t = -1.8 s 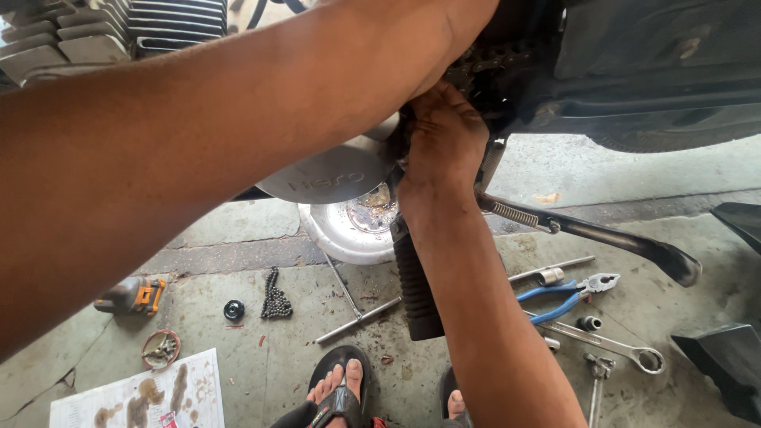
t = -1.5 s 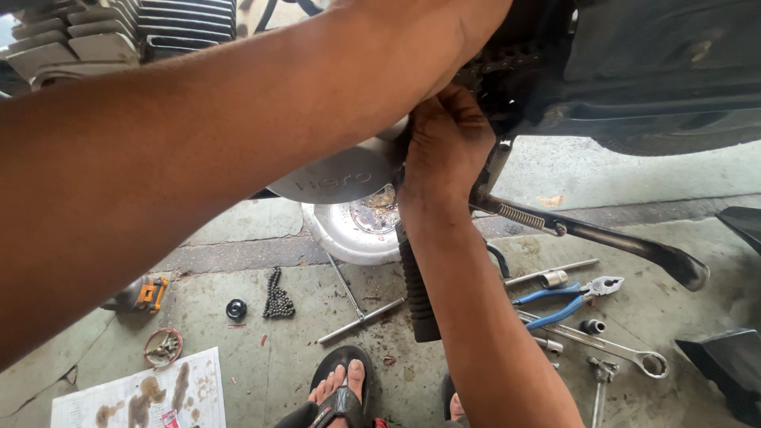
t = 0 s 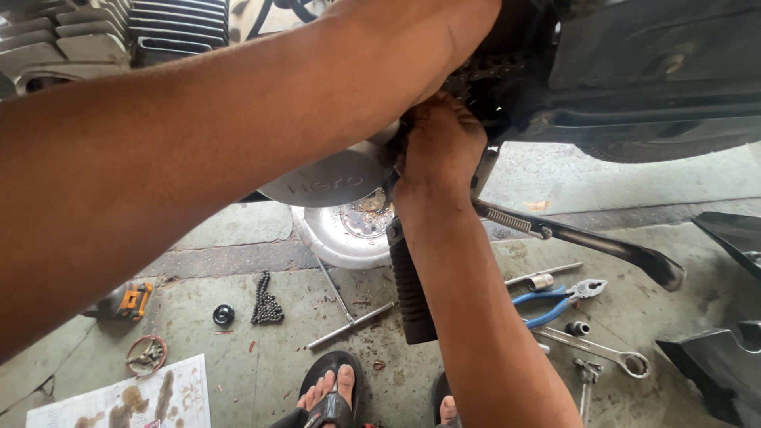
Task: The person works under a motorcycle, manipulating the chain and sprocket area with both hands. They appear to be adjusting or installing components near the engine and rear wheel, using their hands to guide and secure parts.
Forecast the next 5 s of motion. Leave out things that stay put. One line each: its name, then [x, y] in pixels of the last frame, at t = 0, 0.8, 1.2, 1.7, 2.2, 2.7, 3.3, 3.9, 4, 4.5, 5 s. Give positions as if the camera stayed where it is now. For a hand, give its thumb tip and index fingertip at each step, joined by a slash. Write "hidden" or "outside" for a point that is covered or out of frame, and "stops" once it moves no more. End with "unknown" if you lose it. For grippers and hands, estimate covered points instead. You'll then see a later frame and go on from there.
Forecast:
right hand: [427, 108]/[417, 95] [425, 101]/[421, 95] [417, 101]/[415, 93] [416, 98]/[407, 84] [416, 88]/[407, 80] [404, 95]/[400, 80] [396, 98]/[393, 98] [387, 84]/[393, 108] [387, 84]/[394, 109] [391, 84]/[392, 94] [397, 90]/[396, 95]

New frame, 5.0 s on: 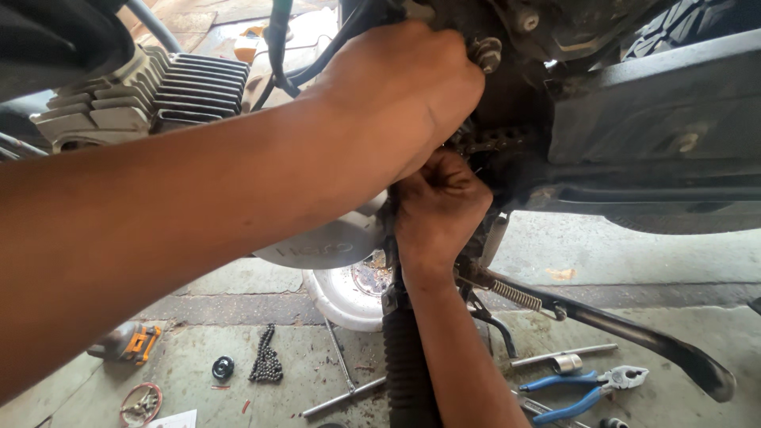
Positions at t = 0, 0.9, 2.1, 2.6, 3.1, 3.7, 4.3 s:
left hand: [421, 120]/[433, 105] [408, 130]/[428, 107] [412, 121]/[422, 112] [403, 120]/[417, 113] [411, 119]/[426, 104] [403, 128]/[419, 114] [401, 125]/[419, 110]
right hand: [403, 157]/[402, 162] [411, 156]/[409, 165] [410, 179]/[394, 178] [411, 165]/[403, 167] [410, 163]/[403, 164] [408, 156]/[400, 157] [412, 155]/[399, 154]

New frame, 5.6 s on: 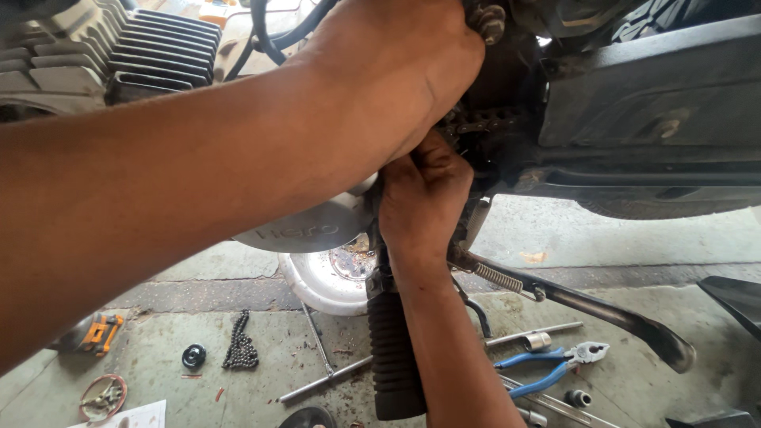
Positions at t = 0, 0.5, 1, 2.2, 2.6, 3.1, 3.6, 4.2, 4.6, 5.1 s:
left hand: [390, 97]/[401, 91] [388, 99]/[398, 94] [390, 97]/[402, 89] [391, 100]/[403, 90] [399, 97]/[411, 87] [404, 96]/[416, 86] [413, 100]/[423, 90] [407, 116]/[414, 115] [400, 128]/[403, 124] [409, 118]/[416, 111]
right hand: [390, 132]/[378, 131] [390, 130]/[380, 125] [387, 130]/[374, 134] [389, 129]/[384, 138] [399, 131]/[399, 140] [395, 130]/[392, 134] [399, 132]/[396, 145] [397, 150]/[390, 153] [388, 159]/[387, 165] [391, 151]/[403, 165]

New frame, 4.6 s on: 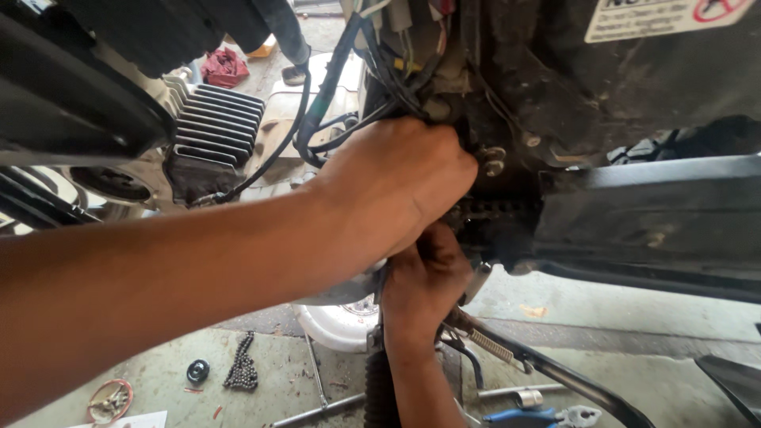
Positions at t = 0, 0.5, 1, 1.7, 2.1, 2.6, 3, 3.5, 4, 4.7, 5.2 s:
dark metal drive chain: [482, 212] [481, 210] [484, 209] [481, 207] [482, 207] [475, 197] [481, 193] [499, 209] [480, 190] [471, 184] [471, 179]
left hand: [413, 201]/[416, 197] [421, 194]/[429, 188] [423, 191]/[431, 182] [418, 189]/[426, 177] [421, 185]/[429, 175] [407, 339]/[401, 311] [428, 338]/[418, 338] [429, 212]/[443, 211] [418, 219]/[430, 233] [419, 213]/[431, 222] [421, 204]/[430, 212]
right hand: [400, 221]/[399, 226] [403, 217]/[413, 231] [409, 213]/[401, 211] [406, 212]/[400, 206] [406, 212]/[398, 216] [407, 218]/[403, 213] [438, 229]/[436, 214] [477, 207]/[514, 178] [437, 202]/[484, 165] [438, 185]/[472, 155] [439, 180]/[473, 151]

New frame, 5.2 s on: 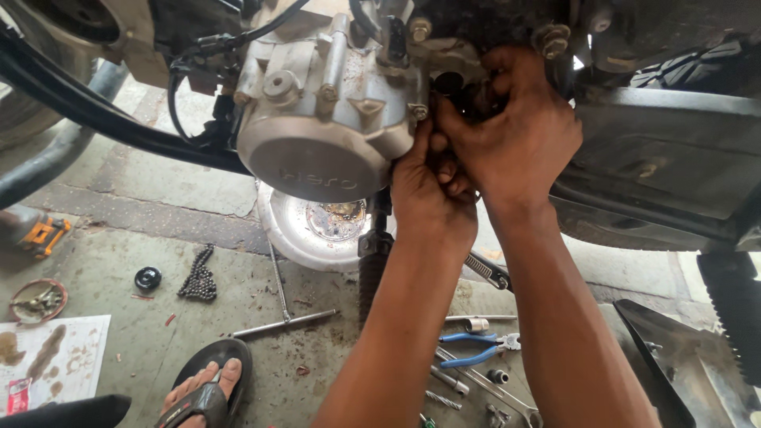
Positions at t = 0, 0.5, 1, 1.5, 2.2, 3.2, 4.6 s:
left hand: [419, 122]/[429, 130] [422, 132]/[437, 152] [422, 125]/[439, 131] [421, 124]/[433, 127] [426, 153]/[440, 162] [431, 119]/[438, 118] [429, 124]/[440, 135]

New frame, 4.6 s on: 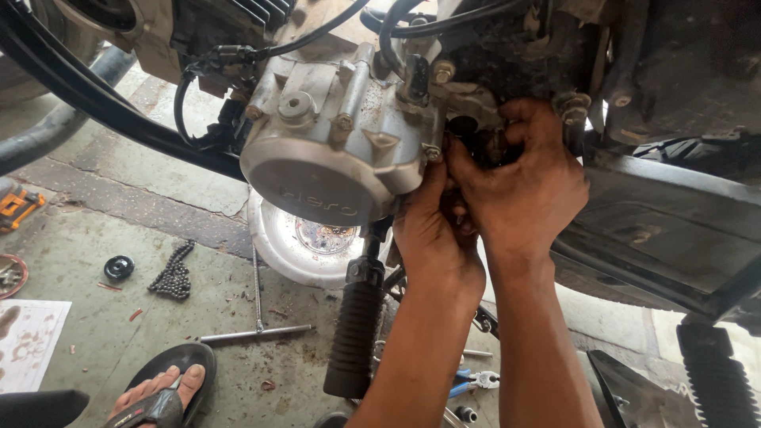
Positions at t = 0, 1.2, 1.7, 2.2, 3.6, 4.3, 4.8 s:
left hand: [433, 162]/[443, 174] [431, 156]/[437, 163] [431, 154]/[438, 157] [428, 156]/[436, 170] [434, 151]/[438, 168] [435, 152]/[436, 155] [435, 201]/[448, 206]

